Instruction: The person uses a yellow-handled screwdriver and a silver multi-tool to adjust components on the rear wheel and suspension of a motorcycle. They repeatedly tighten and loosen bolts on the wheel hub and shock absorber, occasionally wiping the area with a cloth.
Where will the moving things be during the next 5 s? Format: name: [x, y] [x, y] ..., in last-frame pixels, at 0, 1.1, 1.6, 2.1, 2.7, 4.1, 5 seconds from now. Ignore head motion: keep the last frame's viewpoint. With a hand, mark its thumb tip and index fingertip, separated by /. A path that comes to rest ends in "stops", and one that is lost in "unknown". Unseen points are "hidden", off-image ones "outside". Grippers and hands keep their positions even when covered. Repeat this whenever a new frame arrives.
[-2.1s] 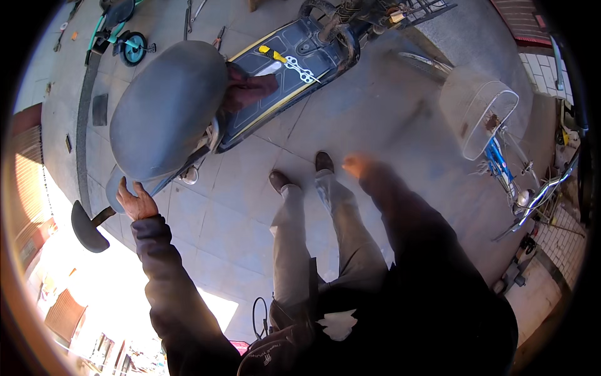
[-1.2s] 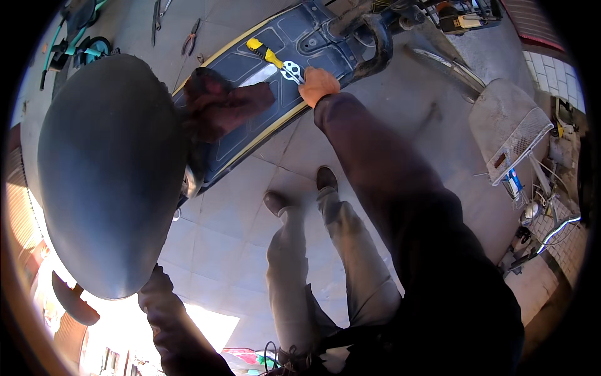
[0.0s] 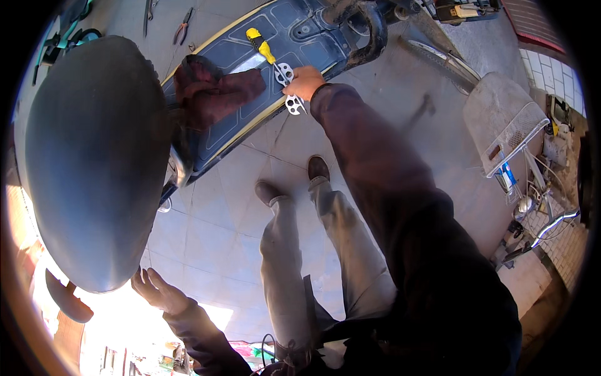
yellow-handled screwdriver: [273, 62] [311, 245] [353, 280] [308, 272] [215, 328] [164, 322] [147, 317]
silver multi-hole wrench: [289, 89] [317, 259] [277, 281] [247, 295] [210, 336] [147, 327] [115, 312]
left hand: [146, 270]/[134, 265] [312, 257]/[312, 245] [327, 275]/[324, 264] [245, 293]/[243, 282] [207, 328]/[211, 322] [146, 322]/[151, 321] [118, 307]/[118, 303]
right hand: [285, 90]/[290, 87] [317, 269]/[317, 246] [366, 252]/[360, 240] [353, 248]/[349, 241] [247, 320]/[246, 314] [179, 317]/[186, 316] [161, 318]/[164, 318]

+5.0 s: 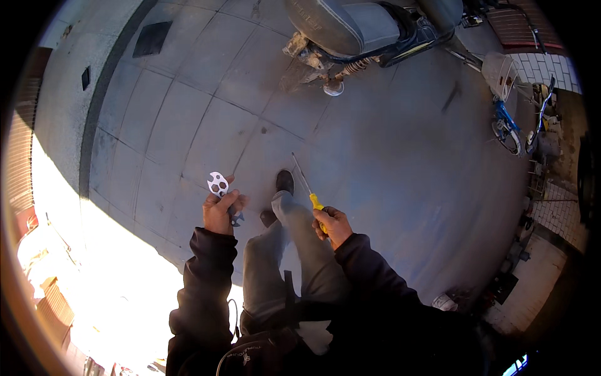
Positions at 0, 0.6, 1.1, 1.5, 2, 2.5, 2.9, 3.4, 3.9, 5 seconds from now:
yellow-handled screwdriver: [312, 195] [322, 140] [297, 139] [289, 123] [306, 97] [306, 83] [322, 81] [315, 80] [327, 83] [337, 87]
silver multi-hole wrench: [225, 197] [235, 95] [245, 48] [272, 36] [272, 29] [275, 27] [272, 28] [268, 27] [276, 32] hidden
left hand: [233, 192]/[236, 186] [247, 87]/[252, 87] [258, 45]/[259, 49] [280, 31]/[283, 39] [278, 27]/[285, 21] [282, 31]/[287, 23] [280, 25]/[282, 29] [276, 26]/[279, 23] [285, 33]/[289, 28] [306, 53]/[306, 49]
right hand: [317, 213]/[317, 218] [324, 164]/[329, 158] [294, 153]/[295, 153] [292, 137]/[295, 137] [311, 116]/[317, 112] [311, 101]/[313, 99] [317, 99]/[321, 99] [310, 96]/[312, 101] [319, 98]/[322, 104] [324, 98]/[322, 105]

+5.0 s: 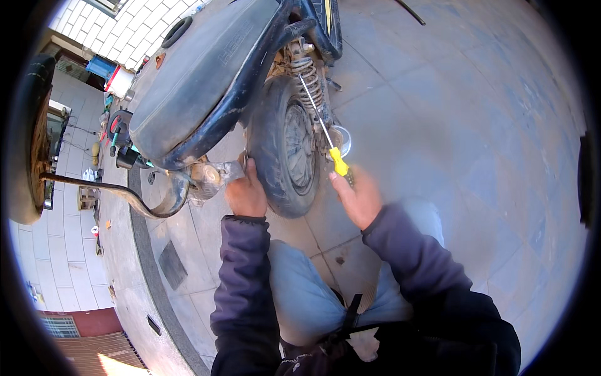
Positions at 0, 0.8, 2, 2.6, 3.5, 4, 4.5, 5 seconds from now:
yellow-handled screwdriver: [330, 142] [374, 168] [379, 166] stops
silver multi-hole wrench: hidden [299, 151] [372, 150] [351, 145] [319, 122] [292, 90] [291, 86] [280, 79]
left hand: [248, 163]/[246, 157] [297, 155]/[305, 142] [262, 122]/[241, 116] [266, 123]/[242, 118] [271, 111]/[259, 102] stops
right hand: [333, 175]/[343, 182] [369, 177]/[374, 182] [376, 154]/[368, 153] [353, 154]/[348, 149] [327, 129]/[316, 131] [293, 95]/[292, 95] [293, 89]/[285, 93] [284, 75]/[275, 85]

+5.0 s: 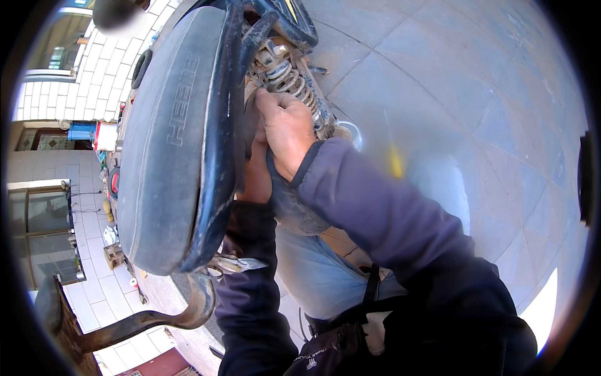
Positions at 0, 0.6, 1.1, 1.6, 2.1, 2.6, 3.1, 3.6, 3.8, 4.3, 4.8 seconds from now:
silver multi-hole wrench: [260, 96] [252, 96] [248, 93] [249, 97] [260, 95] [263, 98] [263, 101] [277, 103] [278, 104] [267, 107] [262, 93]
left hand: [258, 133]/[248, 122] [238, 141]/[233, 131] [260, 142]/[249, 127] [253, 138]/[245, 130] [250, 131]/[247, 122] [252, 131]/[246, 123] [257, 128]/[250, 121] [258, 127]/[251, 121] [273, 133]/[271, 123] [248, 128]/[248, 119] [238, 135]/[245, 120]
right hand: [262, 91]/[256, 105] [255, 78]/[246, 99] [251, 71]/[245, 86] [252, 78]/[247, 94] [261, 92]/[260, 103] [262, 96]/[260, 106] [260, 107]/[259, 115] [274, 108]/[266, 113] [278, 107]/[267, 118] [275, 97]/[263, 110] [270, 82]/[256, 90]

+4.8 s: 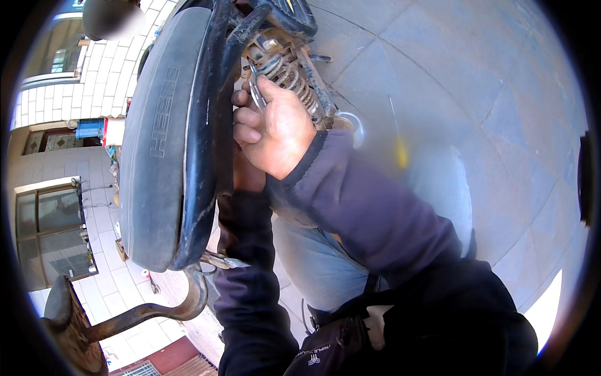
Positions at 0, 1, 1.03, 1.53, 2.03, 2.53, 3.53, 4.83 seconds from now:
silver multi-hole wrench: [255, 88] [255, 97] [253, 100] [289, 103] [292, 94] [292, 87] [271, 102] [246, 91]
left hand: [238, 129]/[244, 114] [254, 132]/[253, 121] [253, 131]/[254, 122] [257, 119]/[255, 116] [262, 120]/[244, 107] [261, 119]/[239, 109] [254, 118]/[248, 114] [251, 119]/[245, 109]
right hand: [264, 77]/[248, 86] [257, 86]/[249, 95] [256, 94]/[248, 103] [296, 100]/[283, 111] [300, 88]/[292, 95] [297, 80]/[286, 86] [263, 90]/[257, 98] [243, 69]/[242, 79]

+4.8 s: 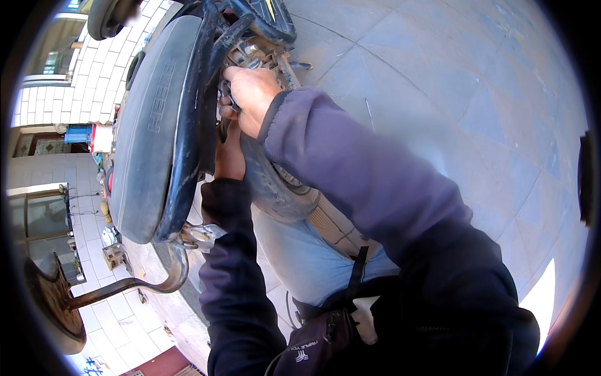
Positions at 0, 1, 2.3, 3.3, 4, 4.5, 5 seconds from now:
silver multi-hole wrench: [227, 91] [224, 91] [238, 96] [240, 90] [235, 89] [236, 90] [228, 89]
right hand: [226, 72]/[224, 80] [227, 73]/[225, 82] [238, 80]/[234, 91] [240, 79]/[236, 91] [236, 89]/[237, 98] [235, 88]/[234, 97] [228, 72]/[229, 79]

